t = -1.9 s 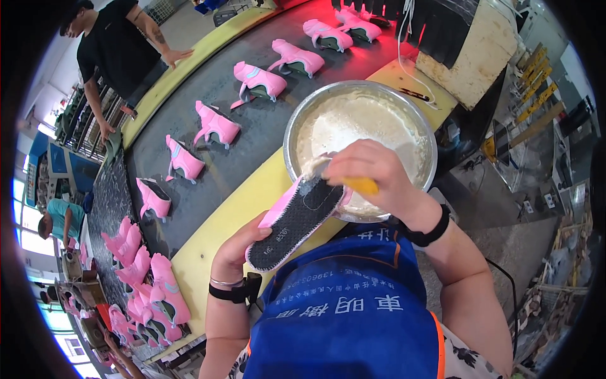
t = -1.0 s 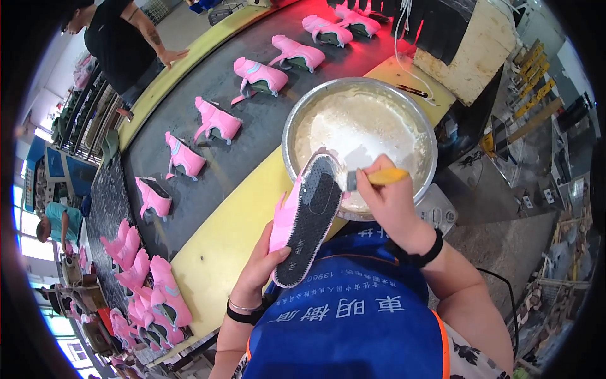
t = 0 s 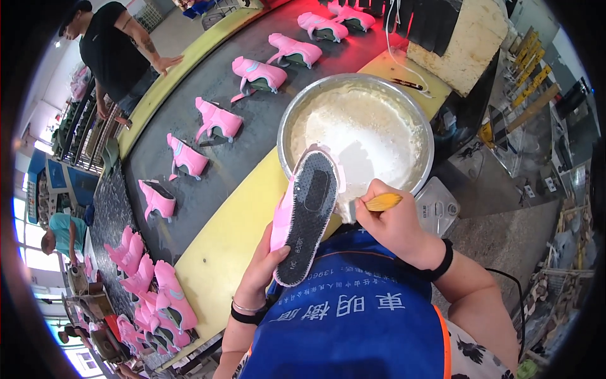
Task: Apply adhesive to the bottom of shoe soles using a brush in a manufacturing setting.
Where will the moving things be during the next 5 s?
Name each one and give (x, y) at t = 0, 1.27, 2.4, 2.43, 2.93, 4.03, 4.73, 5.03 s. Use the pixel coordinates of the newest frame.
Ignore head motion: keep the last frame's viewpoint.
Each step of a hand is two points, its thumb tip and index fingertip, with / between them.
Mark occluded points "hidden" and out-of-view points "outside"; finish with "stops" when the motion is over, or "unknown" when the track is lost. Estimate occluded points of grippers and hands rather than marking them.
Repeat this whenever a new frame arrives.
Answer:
yellow-handled glue brush: (367, 206) (379, 170) (377, 176) (378, 176) (381, 171) (390, 169) (362, 165) (368, 168)
pink shoe: (305, 216) (292, 229) (145, 218) stops
pink shoe: (175, 295) (175, 295) (175, 295) (175, 295) (175, 295) (259, 232) (238, 235) (284, 230)
left hand: (287, 250)/(288, 216) (272, 269)/(276, 249) (168, 230)/(150, 223) (171, 232)/(154, 223) (187, 245)/(162, 243) (243, 254)/(223, 252) (230, 282)/(227, 242) (254, 265)/(261, 221)
right hand: (357, 199)/(371, 202) (367, 167)/(371, 165) (373, 171)/(376, 172) (372, 171)/(376, 172) (376, 166)/(380, 169) (388, 163)/(391, 158) (351, 171)/(359, 164) (360, 171)/(364, 163)

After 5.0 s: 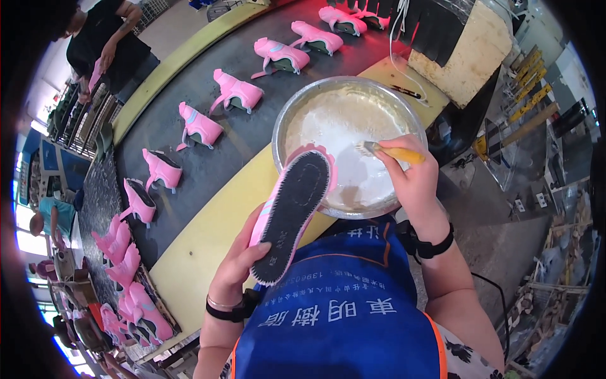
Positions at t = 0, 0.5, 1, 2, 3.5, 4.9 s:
yellow-handled glue brush: (389, 152) (338, 178) (340, 148) (346, 218) (335, 170) (372, 181)
pink shoe: (292, 214) (288, 212) (287, 209) (285, 223) (270, 229) (164, 269)
left hand: (264, 248)/(270, 202) (268, 240)/(279, 199) (253, 236)/(274, 200) (270, 266)/(265, 216) (241, 267)/(254, 221) (184, 283)/(162, 288)
right hand: (381, 154)/(385, 146) (338, 184)/(330, 180) (336, 151)/(338, 144) (338, 210)/(349, 216) (319, 168)/(330, 166) (371, 174)/(375, 180)

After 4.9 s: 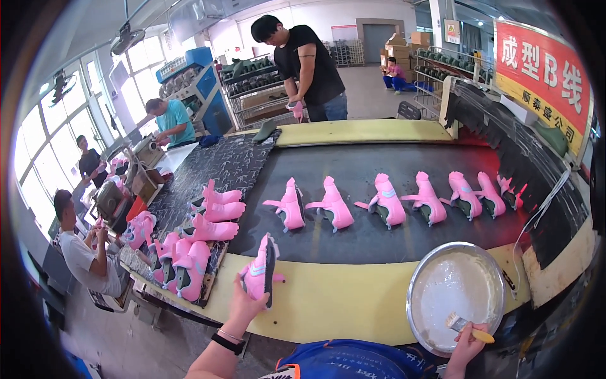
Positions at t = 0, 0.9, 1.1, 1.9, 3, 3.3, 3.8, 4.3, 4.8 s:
yellow-handled glue brush: (469, 329) (469, 329) (468, 330) (466, 330) (458, 331) stops
pink shoe: (260, 270) (259, 200) (269, 203) (276, 194) stops
pink shoe: (211, 230) (211, 230) (211, 230) (211, 230) (221, 227) (233, 227) (306, 273) (323, 305) (323, 305)
pink shoe: (221, 211) (221, 211) (221, 211) (221, 211) (225, 211) (238, 209) (310, 242) (320, 278) (320, 278)
left hand: (266, 294)/(240, 277) (267, 218)/(247, 205) (274, 234)/(271, 213) (267, 216)/(254, 200) (219, 209)/(215, 210) (216, 195)/(219, 201) (278, 224)/(277, 232) (257, 259)/(238, 239) (191, 271)/(179, 271)
right hand: (471, 324)/(471, 329) (469, 324)/(469, 329) (469, 324)/(468, 330) (466, 325)/(468, 329) (458, 326)/(459, 330) (450, 327)/(451, 330) (450, 326)/(450, 330) (456, 325)/(455, 330) (458, 323)/(455, 330)

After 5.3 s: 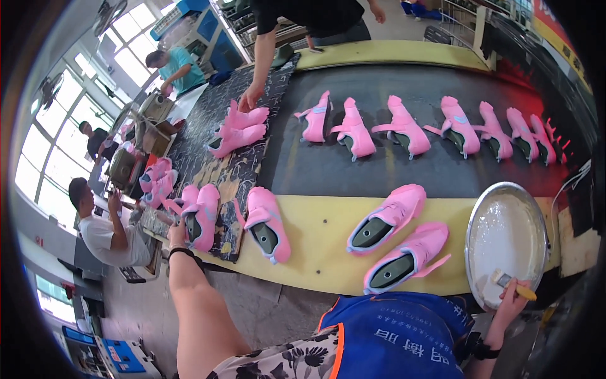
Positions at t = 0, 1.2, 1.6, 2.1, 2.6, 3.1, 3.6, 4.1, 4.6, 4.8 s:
yellow-handled glue brush: (513, 285) (511, 284) (509, 287) (509, 288) (519, 286) (504, 261) (519, 267) (493, 286) (496, 271) (510, 256)
pink shoe: (409, 258) (409, 258) (409, 258) (409, 258) (396, 251) (397, 246) (452, 267) stops
pink shoe: (387, 219) (390, 209) (357, 232) (335, 220) (339, 229) stops
pink shoe: (204, 217) (302, 222) stops
pink shoe: (187, 208) (278, 209) stops
left hand: (184, 217)/(171, 222) (375, 234)/(380, 212) (349, 259)/(344, 241) (338, 248)/(330, 224) (374, 262)/(359, 232) (377, 273)/(374, 228) (418, 284)/(426, 247) (424, 276)/(435, 248) (424, 265)/(435, 249) (422, 268)/(434, 249)
right hand: (515, 280)/(513, 286) (512, 278)/(511, 283) (510, 280)/(509, 285) (509, 281)/(510, 285) (519, 279)/(520, 281) (501, 261)/(507, 260) (516, 263)/(522, 261) (491, 291)/(492, 281) (493, 271)/(498, 266) (503, 257)/(509, 254)

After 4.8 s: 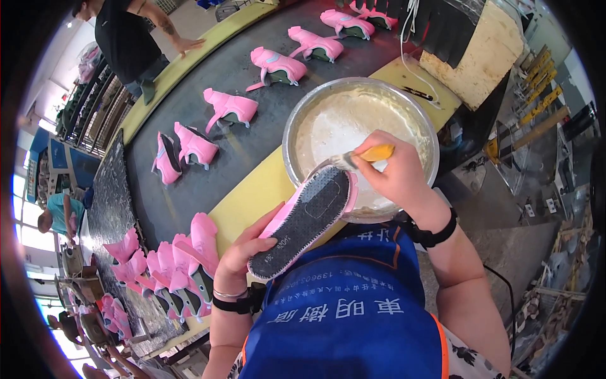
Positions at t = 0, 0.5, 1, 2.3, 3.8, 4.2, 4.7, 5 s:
yellow-handled glue brush: (362, 157) (375, 164) (368, 219) (358, 161) (395, 180) stops
pink shoe: (303, 219) (310, 225) (310, 228) (310, 227) (174, 200) (155, 188) (162, 180) (162, 180)
left hand: (271, 243)/(287, 207) (292, 258)/(285, 214) (295, 261)/(286, 218) (293, 261)/(289, 219) (162, 205)/(181, 202) (156, 187)/(151, 196) (197, 196)/(191, 201) (198, 215)/(195, 223)
right hand: (354, 164)/(357, 157) (360, 164)/(372, 169) (359, 212)/(371, 218) (345, 163)/(357, 164) (387, 176)/(394, 181) stops

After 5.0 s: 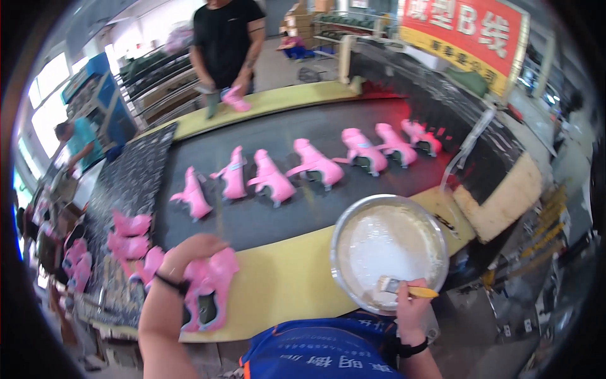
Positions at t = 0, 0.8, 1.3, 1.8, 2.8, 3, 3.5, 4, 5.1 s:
yellow-handled glue brush: (406, 288) (415, 281) (399, 273) (421, 272) (368, 301) (362, 289) (377, 268) (390, 272) (359, 326)
pink shoe: (216, 287) (300, 293) (258, 275) (287, 282) (319, 303) (316, 302) (318, 301) (318, 306) (319, 306)
left hand: (225, 247)/(216, 250) (295, 316)/(283, 290) (254, 297)/(232, 272) (267, 316)/(266, 283) (294, 316)/(305, 292) (291, 315)/(304, 292) (287, 313)/(303, 292) (292, 327)/(298, 295) (294, 326)/(299, 301)
right hand: (402, 285)/(406, 288) (414, 276)/(415, 274) (393, 273)/(398, 270) (411, 269)/(416, 267) (369, 303)/(367, 296) (364, 292)/(358, 288) (368, 275)/(370, 269) (381, 268)/(388, 275) (347, 322)/(359, 326)

